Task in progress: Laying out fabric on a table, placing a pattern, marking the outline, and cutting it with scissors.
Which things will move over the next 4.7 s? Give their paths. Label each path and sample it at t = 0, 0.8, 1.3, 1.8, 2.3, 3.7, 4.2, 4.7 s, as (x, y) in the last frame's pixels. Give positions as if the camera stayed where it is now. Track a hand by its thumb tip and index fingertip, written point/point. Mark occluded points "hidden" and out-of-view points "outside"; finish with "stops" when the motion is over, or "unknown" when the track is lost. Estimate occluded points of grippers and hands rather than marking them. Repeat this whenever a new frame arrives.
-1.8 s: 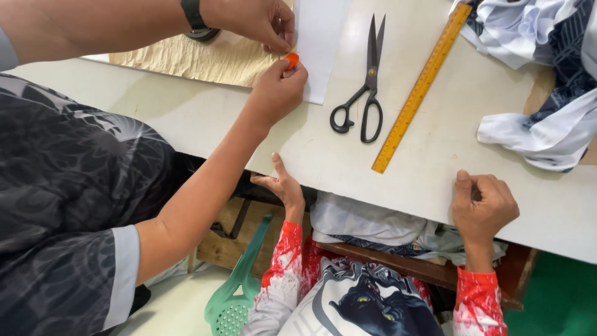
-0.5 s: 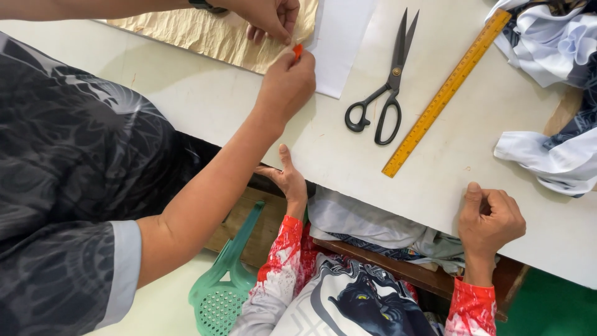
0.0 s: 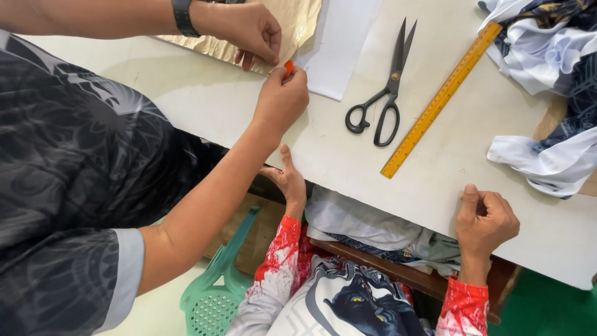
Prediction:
black tailor's scissors: (392, 86) (392, 86) (392, 86) (392, 86) (408, 88) (359, 142) (328, 145) (242, 131)
brown paper pattern: (247, 23) (247, 23) (247, 23) (247, 23) (247, 23) outside outside outside
left hand: (282, 147)/(246, 161) (301, 135)/(301, 127) (433, 135)/(433, 136) (290, 141)/(258, 158) (289, 149)/(262, 163) (309, 2)/(330, 16) outside (218, 14)/(223, 6)
right hand: (471, 185)/(467, 201) (481, 167)/(467, 176) (482, 165)/(467, 178) (462, 140)/(475, 133) (395, 139)/(406, 110) (339, 156)/(362, 152) (302, 161)/(333, 153) (223, 158)/(248, 149)

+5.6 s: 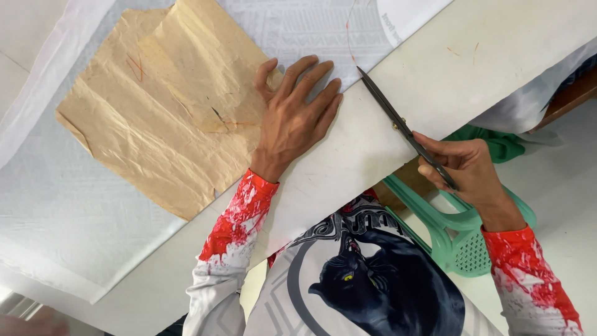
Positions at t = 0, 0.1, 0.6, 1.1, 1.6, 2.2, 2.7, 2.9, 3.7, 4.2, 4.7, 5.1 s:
black tailor's scissors: (403, 127) (401, 129) (401, 130) (393, 130) (393, 126) (381, 120) (371, 116) (368, 120) (346, 105) (332, 99) (324, 93) (327, 86)
left hand: (340, 88)/(336, 87) (339, 89)/(335, 87) (338, 88)/(335, 86) (337, 89)/(335, 86) (336, 89)/(334, 86) (335, 86)/(334, 84) (333, 86)/(333, 83) (333, 87)/(333, 85) (325, 86)/(330, 85) (294, 88)/(321, 72) (290, 95)/(316, 63) (292, 91)/(317, 64)
right hand: (420, 169)/(415, 135) (418, 171)/(414, 136) (411, 174)/(412, 139) (404, 176)/(405, 139) (404, 172)/(403, 136) (388, 169)/(392, 131) (371, 167)/(380, 130) (367, 170)/(376, 133) (336, 154)/(351, 123) (317, 142)/(335, 112) (309, 126)/(323, 105) (309, 120)/(327, 99)

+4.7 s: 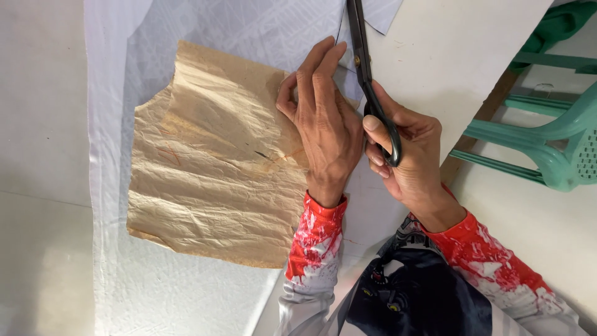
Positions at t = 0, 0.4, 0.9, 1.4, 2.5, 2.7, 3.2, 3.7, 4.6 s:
black tailor's scissors: (365, 75) (365, 66) (365, 46) (363, 30) (426, 86) (527, 66) outside outside outside
brown paper pattern: (219, 159) (219, 159) (219, 159) (219, 159) (219, 159) (219, 159) (229, 168) (256, 130) (241, 138)
left hand: (330, 98)/(345, 48) (331, 92)/(346, 47) (330, 94)/(343, 46) (339, 83)/(334, 41) (395, 104)/(398, 87) (321, 203)/(318, 206) (262, 157)/(266, 162) outside outside
right hand: (367, 120)/(366, 88) (365, 113)/(368, 79) (363, 98)/(368, 63) (357, 79)/(365, 49) (437, 137)/(439, 91) (525, 116)/(533, 70) outside outside outside

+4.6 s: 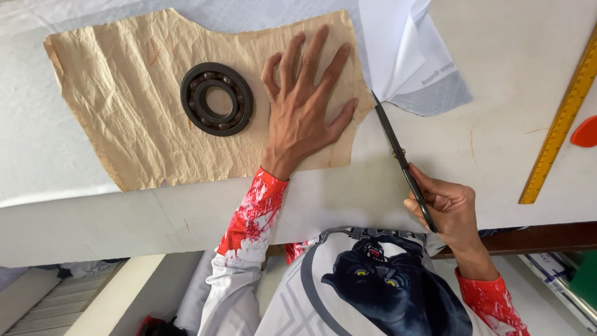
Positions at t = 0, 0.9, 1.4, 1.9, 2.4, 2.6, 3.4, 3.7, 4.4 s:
black tailor's scissors: (401, 159) (400, 156) (398, 147) (392, 136) (386, 125) (381, 113) (379, 96) (376, 83) (434, 67)
left hand: (354, 96)/(346, 47) (353, 97)/(347, 41) (355, 95)/(349, 38) (357, 93)/(350, 37) (356, 94)/(348, 34) (355, 92)/(346, 33) (356, 90)/(345, 33) (357, 90)/(345, 33) (346, 95)/(335, 34)
right hand: (405, 204)/(411, 167) (395, 199)/(409, 161) (391, 189)/(407, 149) (383, 180)/(401, 139) (374, 169)/(394, 129) (369, 161)/(390, 118) (366, 145)/(385, 103) (363, 134)/(382, 94) (473, 107)/(451, 67)

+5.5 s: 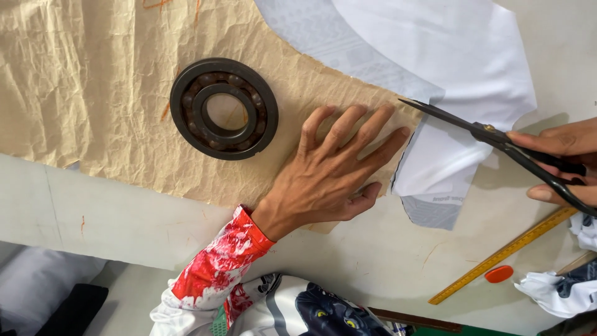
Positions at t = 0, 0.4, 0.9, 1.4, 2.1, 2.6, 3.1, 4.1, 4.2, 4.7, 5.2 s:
black tailor's scissors: (494, 138) (486, 129) (477, 122) (458, 118) (421, 110) (397, 107) (373, 106) (318, 104) (314, 100) (301, 94) (286, 86)
left hand: (375, 175)/(401, 130) (374, 175)/(400, 131) (372, 174)/(397, 132) (369, 174)/(394, 131) (302, 102)/(289, 82) (252, 73)/(240, 57) (247, 69)/(235, 53) (208, 35)/(211, 26) (188, 25)/(207, 13) outside outside
right hand: (531, 193)/(505, 129) (525, 184)/(498, 120) (518, 178)/(489, 110) (493, 172)/(470, 106) (454, 168)/(439, 101) (424, 173)/(418, 104) (387, 178)/(394, 110) (306, 174)/(331, 113) (302, 170)/(326, 113) (283, 162)/(312, 112) (264, 157)/(294, 107)

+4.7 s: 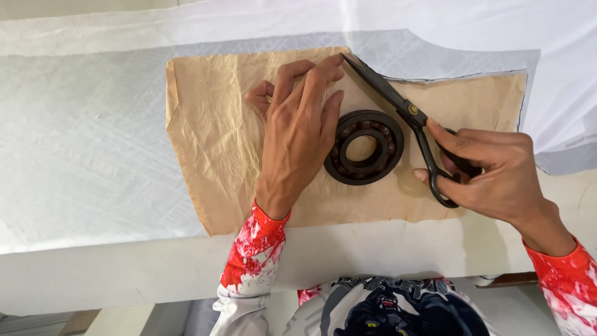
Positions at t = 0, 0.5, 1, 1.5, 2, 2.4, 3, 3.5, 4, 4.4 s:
black tailor's scissors: (412, 115) (400, 115) (388, 111) (404, 107) (451, 48) (454, 22) (435, 18) (399, 27) (374, 29) (343, 26)
left hand: (334, 91)/(340, 69) (333, 88)/(339, 70) (333, 89)/(337, 81) (329, 92)/(334, 90) (317, 99)/(320, 105) (314, 95)/(319, 101) (317, 95)/(321, 101) (316, 99)/(317, 107) (310, 105)/(314, 114) (313, 101)/(318, 108)
right hand: (417, 171)/(429, 125) (402, 173)/(414, 128) (385, 170)/(399, 122) (419, 162)/(419, 113) (501, 89)/(464, 37) (519, 58)/(466, 8) (500, 57)/(444, 6) (456, 67)/(413, 16) (422, 70)/(385, 18) (395, 66)/(354, 14)

